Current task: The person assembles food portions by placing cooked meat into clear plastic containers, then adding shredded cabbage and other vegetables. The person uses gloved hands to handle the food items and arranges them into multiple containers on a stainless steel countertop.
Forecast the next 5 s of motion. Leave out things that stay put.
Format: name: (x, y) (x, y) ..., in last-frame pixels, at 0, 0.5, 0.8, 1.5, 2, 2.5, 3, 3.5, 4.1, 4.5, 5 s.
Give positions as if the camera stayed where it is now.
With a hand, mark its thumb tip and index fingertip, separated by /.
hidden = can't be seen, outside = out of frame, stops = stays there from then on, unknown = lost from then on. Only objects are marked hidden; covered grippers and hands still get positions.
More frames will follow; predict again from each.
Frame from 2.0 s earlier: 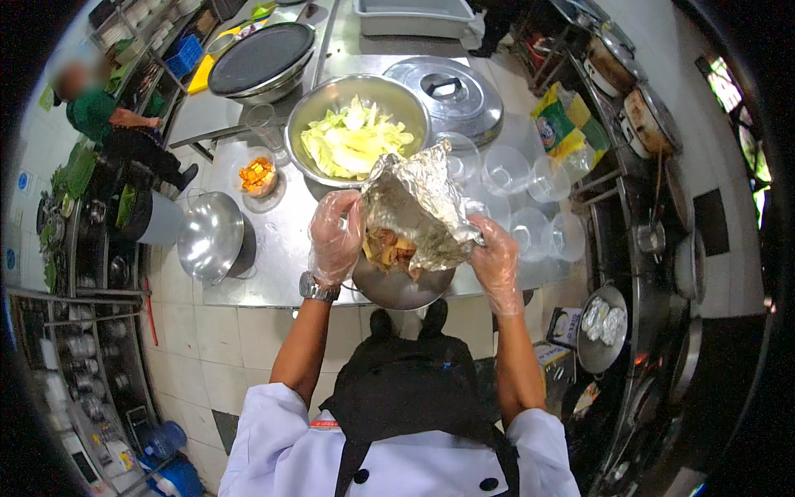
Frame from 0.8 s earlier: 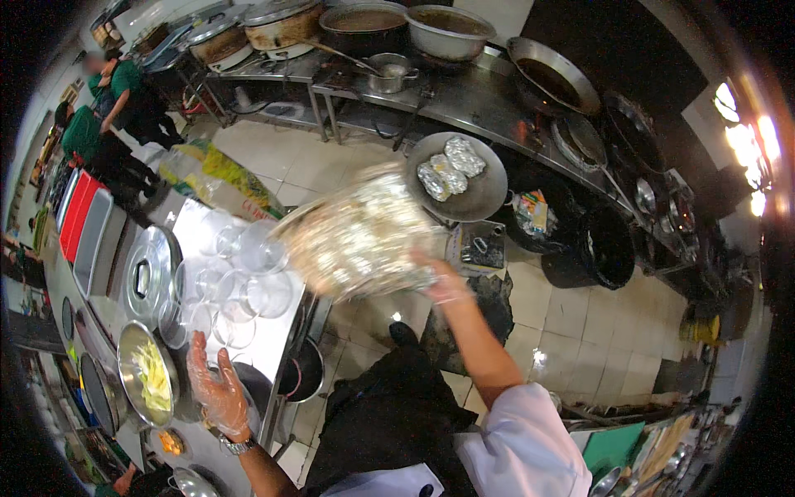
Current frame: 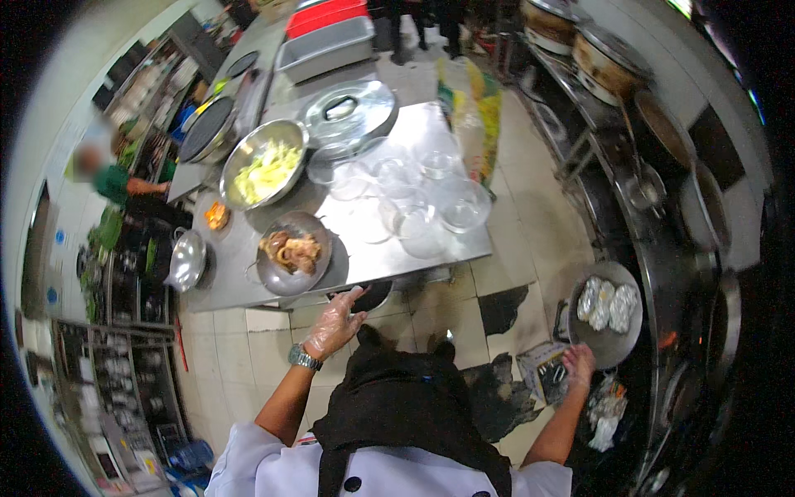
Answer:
cooked meat with round marrow bone: (276, 246) (276, 246) (276, 246) (283, 252) (281, 257) (285, 252) (311, 227) (336, 155) (337, 172) (338, 180) (338, 183)
left hand: (365, 317)/(359, 290) (283, 309)/(278, 307) (265, 285)/(277, 289) (267, 276)/(279, 284) (265, 273)/(278, 280) (263, 280)/(271, 283) (263, 282)/(273, 286) (260, 284)/(273, 288) (260, 285)/(273, 289) (262, 283)/(276, 288) (271, 284)/(282, 290)
right hand: (579, 346)/(581, 342) (400, 247)/(396, 231) (360, 234)/(356, 217) (294, 267)/(287, 243) (282, 263)/(284, 249) (280, 258)/(287, 253) (314, 215)/(310, 219) (341, 137)/(337, 139) (338, 185)/(339, 166) stops

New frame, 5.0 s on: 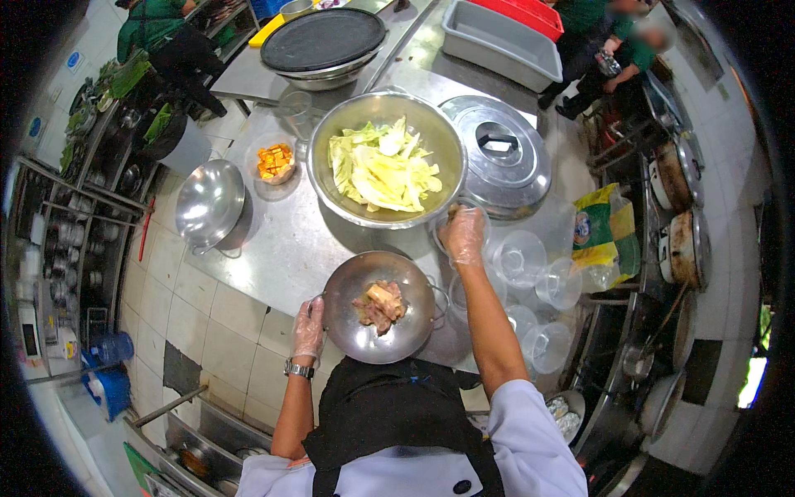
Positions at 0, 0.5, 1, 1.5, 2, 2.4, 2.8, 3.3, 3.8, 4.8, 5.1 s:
cooked meat with round marrow bone: (450, 227) (446, 239) (445, 245) (439, 245) (434, 244) (430, 245) (442, 254) stops
clear round plastic container: (461, 227) (451, 237) (449, 242) (447, 242) (446, 240) (445, 241) (448, 249) (444, 252) stops
right hand: (442, 225)/(462, 215) (436, 245)/(450, 227) (434, 246)/(454, 245) (454, 249)/(451, 220) (446, 242)/(449, 236) (444, 248)/(452, 241) (443, 242)/(452, 242) (444, 248)/(451, 253) (452, 232)/(456, 233) (393, 311)/(399, 290) (377, 311)/(378, 286)

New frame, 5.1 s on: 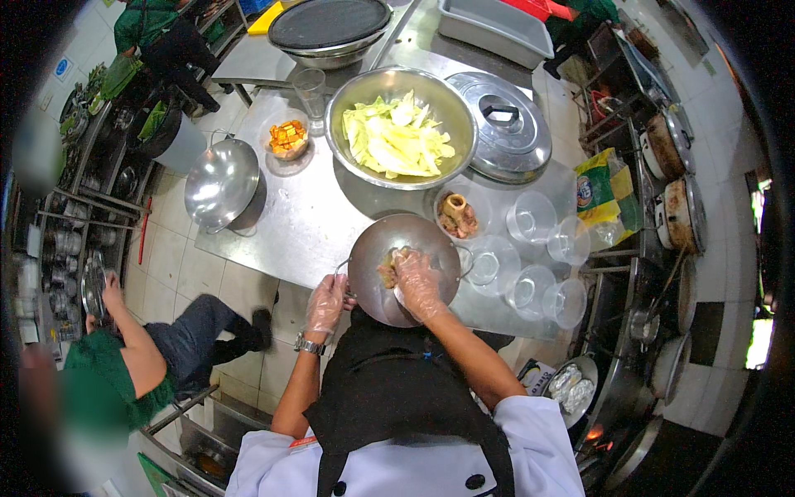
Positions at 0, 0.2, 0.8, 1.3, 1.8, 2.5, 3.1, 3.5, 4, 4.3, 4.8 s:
cooked pinkish meat chunk with bone: (395, 268) (394, 270) (401, 281) (392, 298) (431, 280) (482, 252) (490, 255) stops
left hand: (341, 275)/(346, 286) (341, 274)/(346, 283) (349, 294)/(350, 282) (379, 325)/(354, 309) (356, 305)/(354, 292) (360, 314)/(360, 301) (358, 314)/(360, 299) (355, 310)/(358, 300) (357, 314)/(360, 303) (365, 320)/(366, 308) (397, 327)/(395, 316)
right hand: (398, 278)/(397, 254) (396, 277)/(392, 264) (392, 304)/(398, 268) (385, 304)/(381, 288) (438, 282)/(424, 269) (484, 255)/(484, 244) (376, 282)/(389, 270) (398, 302)/(394, 295) (420, 292)/(417, 280) (414, 287)/(413, 281) (457, 278)/(457, 273)

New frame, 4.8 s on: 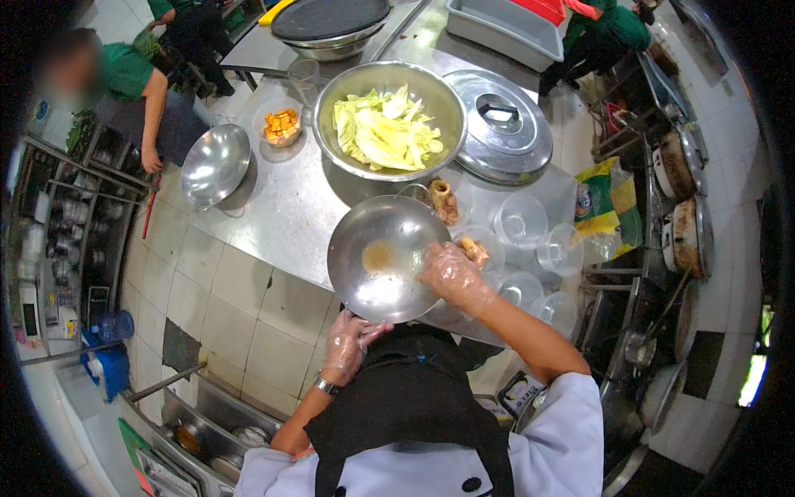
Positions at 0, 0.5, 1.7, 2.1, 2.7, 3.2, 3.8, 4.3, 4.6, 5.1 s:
small steel two-handled wok: (389, 258) (378, 251) (302, 221) (294, 224) (415, 313) (569, 393) (677, 383) (683, 396) (677, 359) (558, 366)
cooked pinkish meat chunk with bone: (473, 252) (473, 252) (411, 261) (420, 256) stops
clear round plastic container: (477, 253) (471, 255) (422, 259) stops
left hand: (364, 320)/(366, 309) (358, 315)/(355, 300) (285, 269)/(295, 269) (278, 272)/(280, 273) (354, 336)/(352, 340) (534, 393)/(531, 391) (664, 384)/(663, 380) (680, 384)/(690, 377) (654, 363)/(660, 356) (537, 375)/(527, 377)
right hand: (435, 277)/(435, 272) (466, 267)/(462, 259) (417, 253)/(418, 251) (431, 279)/(432, 272) (488, 399)/(481, 392) (490, 475)/(488, 470) (495, 481)/(493, 476) (532, 463)/(530, 459) (532, 433)/(532, 432) (527, 387)/(539, 395)

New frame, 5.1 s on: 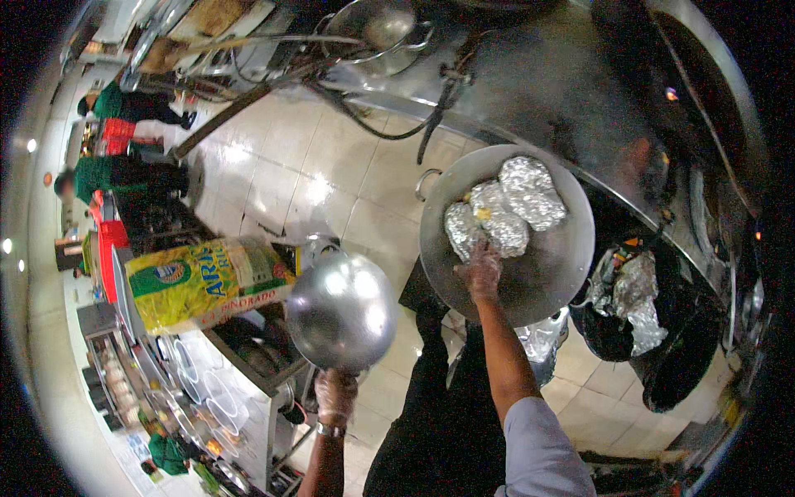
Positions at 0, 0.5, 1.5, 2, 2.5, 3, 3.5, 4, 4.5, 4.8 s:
small steel two-handled wok: (342, 311) (389, 366) (340, 450) (278, 481) (257, 456) (249, 464) stops
aluminum foil packet: (466, 232) (463, 246) (316, 491) outside (249, 475) (251, 467) (245, 469) (245, 468) (245, 474) (238, 471)
left hand: (334, 365)/(343, 371) (379, 404)/(386, 405) (361, 474)/(371, 474) (307, 495)/(314, 494) (282, 474)/(285, 471) (254, 467)/(255, 466) (257, 467)/(251, 467) (254, 457)/(248, 455) (245, 466)/(244, 464) (246, 470)/(240, 468)
right hand: (459, 264)/(484, 235) (475, 252)/(472, 250) (354, 480)/(326, 469) (293, 493)/(274, 472) (270, 472)/(256, 454) (259, 447)/(263, 440) (244, 450)/(246, 445) (247, 457)/(244, 453) (245, 452)/(240, 450) (241, 449)/(237, 446)

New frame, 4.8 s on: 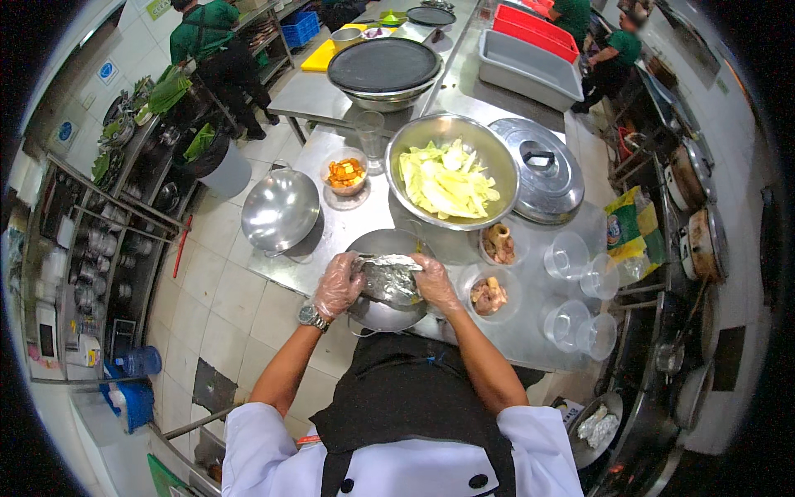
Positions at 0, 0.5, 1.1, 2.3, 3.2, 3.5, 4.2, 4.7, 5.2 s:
aluminum foil packet: (389, 278) (385, 269) (385, 282) (363, 288) (343, 285) (338, 266) (357, 256) (356, 252) (353, 246)
cooked brown meat piece: hidden (392, 259) (389, 279) (358, 291) (342, 291) (344, 281) (358, 284) (347, 295) (347, 295)
left hand: (358, 272)/(357, 258) (342, 277)/(350, 265) (369, 287)/(350, 300) (340, 290)/(333, 287) (321, 280)/(314, 276) (300, 271)/(293, 263) (357, 266)/(352, 266) (334, 270)/(335, 263) (337, 266)/(338, 251)
right hand: (419, 273)/(408, 257) (424, 282)/(407, 267) (400, 321)/(383, 306) (371, 274)/(361, 242) (369, 260)/(370, 248) (383, 245)/(384, 244) (386, 262)/(390, 249) (396, 258)/(376, 244) (399, 245)/(377, 225)

